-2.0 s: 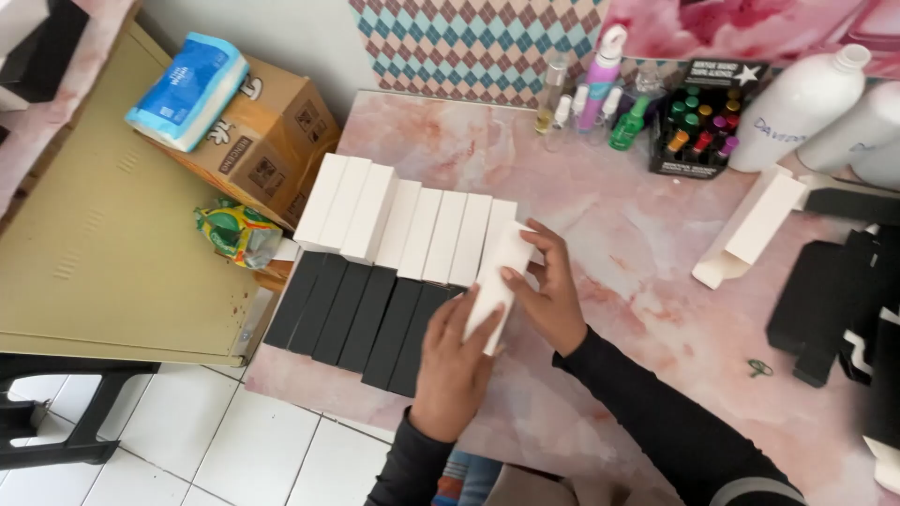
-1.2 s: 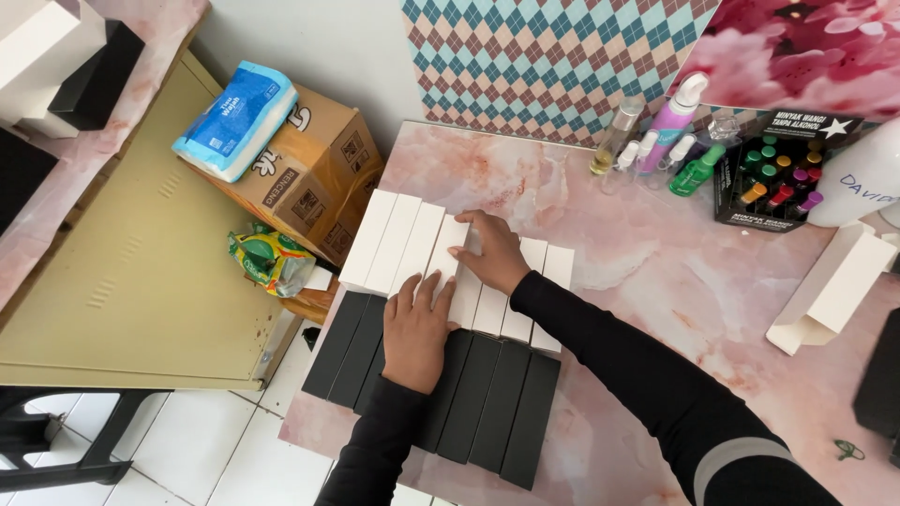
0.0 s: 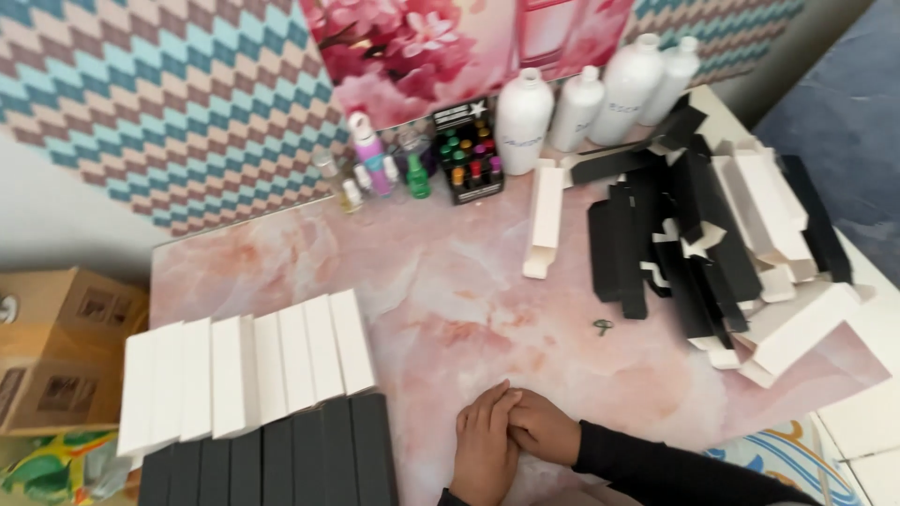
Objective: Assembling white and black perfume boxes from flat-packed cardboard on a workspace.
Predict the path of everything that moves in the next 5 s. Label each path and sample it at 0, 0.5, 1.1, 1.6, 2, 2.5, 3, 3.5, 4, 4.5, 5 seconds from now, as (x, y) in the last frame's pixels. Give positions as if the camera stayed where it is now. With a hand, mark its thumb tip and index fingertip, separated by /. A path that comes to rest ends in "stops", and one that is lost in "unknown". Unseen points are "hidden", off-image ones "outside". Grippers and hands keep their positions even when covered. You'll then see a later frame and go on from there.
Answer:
white carton with end flaps: (544, 215) (544, 215) (546, 216) (525, 287) (494, 354) (501, 362) (511, 342) stops
left hand: (505, 440)/(517, 394) (533, 395)/(539, 354) (547, 289)/(539, 253) (557, 344)/(560, 338) (494, 331)/(456, 307) (501, 337)/(464, 306) (525, 345)/(504, 310) (527, 342)/(515, 310) (526, 341)/(515, 310) (525, 340)/(514, 310) (510, 338)/(499, 311)
right hand: (499, 422)/(494, 431) (530, 386)/(524, 394) (549, 275)/(550, 246) (551, 288)/(550, 260) (514, 355)/(507, 328) (508, 315)/(502, 297) (513, 299)/(514, 291) (516, 286)/(519, 284) (526, 310)/(532, 309) (546, 381)/(565, 389) (505, 304)/(510, 303)

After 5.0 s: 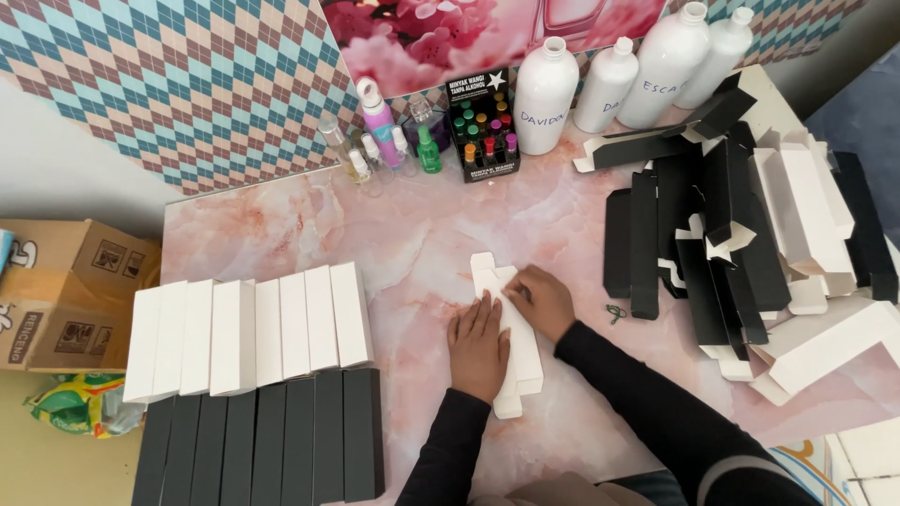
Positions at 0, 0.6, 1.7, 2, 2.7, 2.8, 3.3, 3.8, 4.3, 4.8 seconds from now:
left hand: (506, 329)/(498, 300) (498, 326)/(491, 298) (494, 326)/(482, 297) (488, 328)/(474, 292) (522, 342)/(504, 305) (522, 342)/(497, 304) (500, 335)/(496, 302) (522, 343)/(510, 306) stops
right hand: (505, 293)/(511, 292) (505, 307)/(512, 314) (520, 353)/(523, 324) (506, 353)/(517, 311) (519, 306)/(522, 301) (511, 291)/(512, 286) (513, 335)/(524, 338) (525, 370)/(535, 372) (525, 273)/(528, 273) (528, 282)/(532, 282)

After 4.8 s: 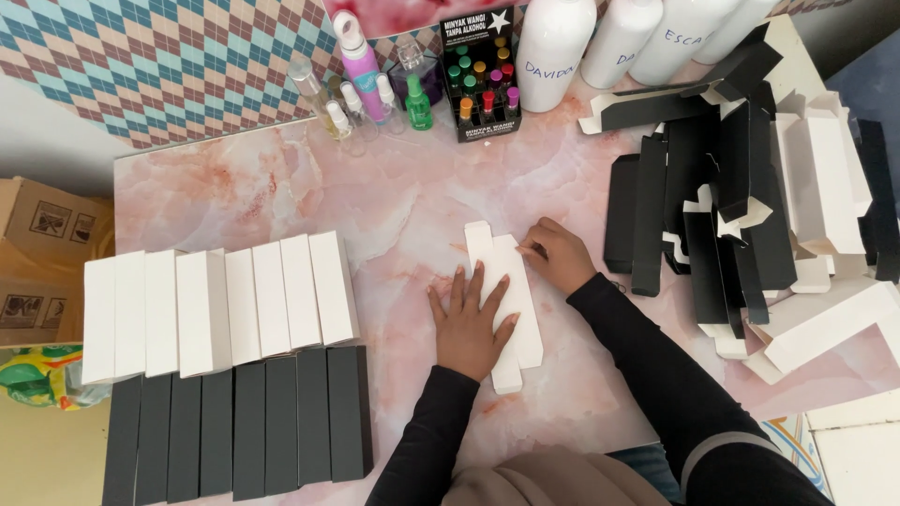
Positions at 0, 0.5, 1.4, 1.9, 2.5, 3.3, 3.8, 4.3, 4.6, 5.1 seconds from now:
left hand: (516, 314)/(505, 278) (516, 313)/(505, 278) (516, 314)/(504, 277) (514, 311)/(482, 264) (489, 305)/(483, 268) (507, 309)/(491, 275) (491, 308)/(487, 273) (497, 304)/(488, 273) (515, 313)/(504, 278) (514, 314)/(507, 283)
right hand: (524, 251)/(529, 251) (536, 311)/(545, 315) (541, 348)/(549, 351) (532, 305)/(533, 280) (502, 316)/(513, 277) (503, 270)/(509, 257) (498, 265)/(505, 267) (511, 351)/(524, 356) (514, 364)/(526, 367) (529, 250)/(536, 249)

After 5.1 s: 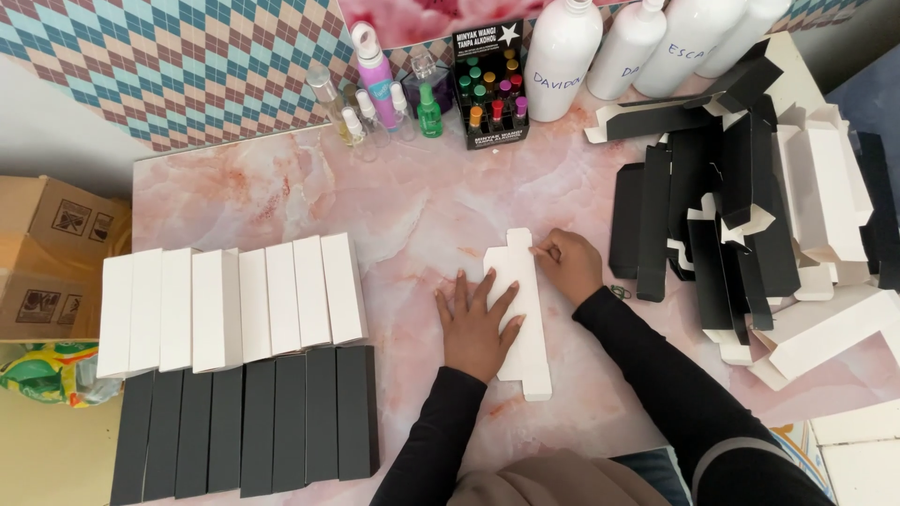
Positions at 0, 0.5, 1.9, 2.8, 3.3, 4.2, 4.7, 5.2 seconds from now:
white carton with end flaps: (517, 312) (519, 310) (516, 306) (516, 315) (516, 316) (514, 316) (514, 325) (507, 335)
left hand: (522, 316)/(515, 285) (522, 314)/(514, 284) (507, 309)/(492, 271) (518, 316)/(504, 282) (517, 316)/(502, 282) (515, 311)/(504, 276) (514, 317)/(501, 276) (498, 303)/(474, 268)
right hand: (536, 255)/(543, 254) (539, 320)/(550, 327) (524, 296)/(528, 270) (523, 291)/(520, 277) (512, 241)/(523, 248) (518, 285)/(523, 271) (526, 267)/(526, 267) (514, 293)/(513, 275)

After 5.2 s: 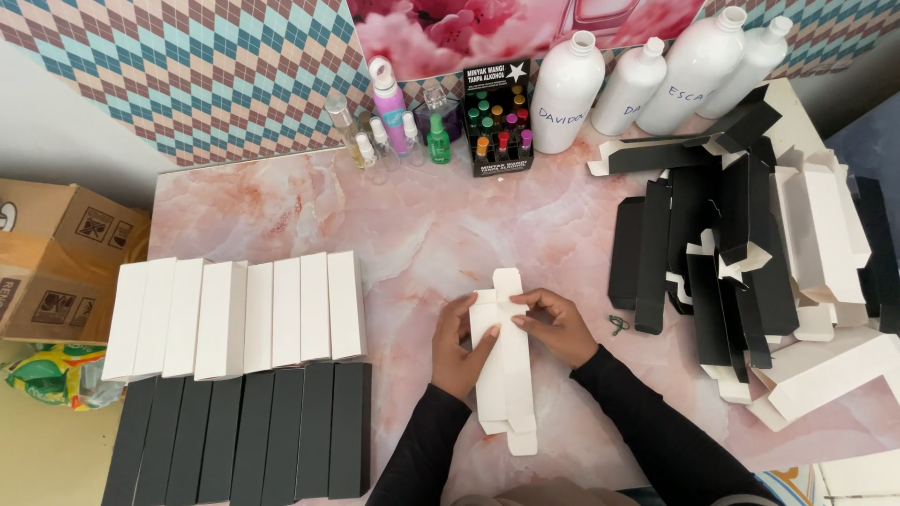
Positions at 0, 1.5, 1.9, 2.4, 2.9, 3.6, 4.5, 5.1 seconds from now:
white carton with end flaps: (503, 361) (498, 373) (499, 374) (495, 374) (459, 308) (507, 365) (510, 369) (520, 372)
left hand: (496, 329)/(474, 293) (496, 329)/(483, 318) (498, 330)/(483, 315) (489, 328)/(482, 311) (451, 303)/(446, 289) (502, 332)/(496, 324) (502, 336)/(481, 301) (512, 345)/(496, 313)
right hand: (512, 319)/(512, 301) (512, 320)/(513, 326) (505, 326)/(510, 319) (508, 327)/(516, 324) (504, 358)/(501, 330) (516, 323)/(518, 298) (511, 317)/(521, 330) (507, 318)/(514, 323)

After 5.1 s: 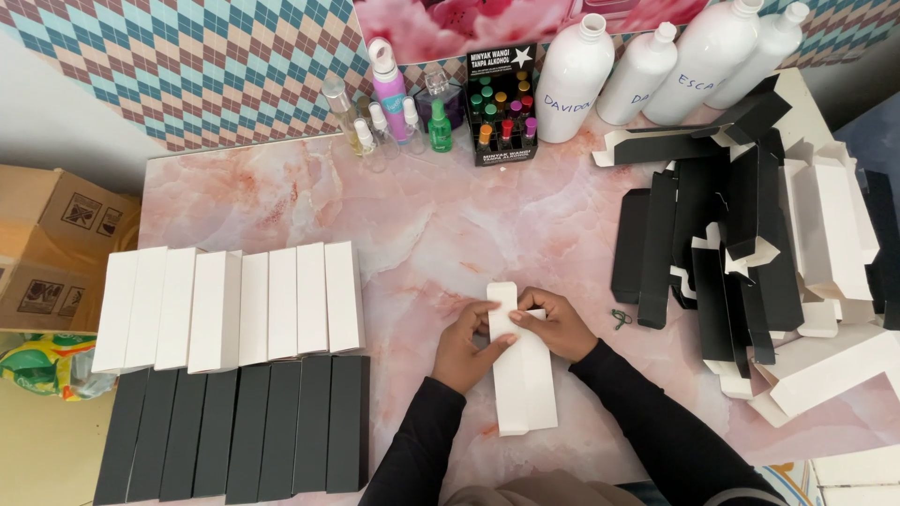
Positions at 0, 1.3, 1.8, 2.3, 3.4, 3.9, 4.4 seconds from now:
white carton with end flaps: (522, 365) (519, 361) (516, 363) (510, 358) (506, 334) (505, 335) (508, 342)
left hand: (514, 338)/(499, 306) (505, 324)/(506, 329) (505, 332)/(501, 311) (497, 329)/(494, 303) (495, 357)/(476, 315) (495, 362)/(481, 339) (501, 369)/(500, 344)
right hand: (509, 310)/(516, 316) (518, 307)/(522, 308) (513, 312)/(516, 314) (516, 310)/(513, 307) (515, 355)/(506, 322) (517, 357)/(516, 320) (529, 360)/(516, 345)

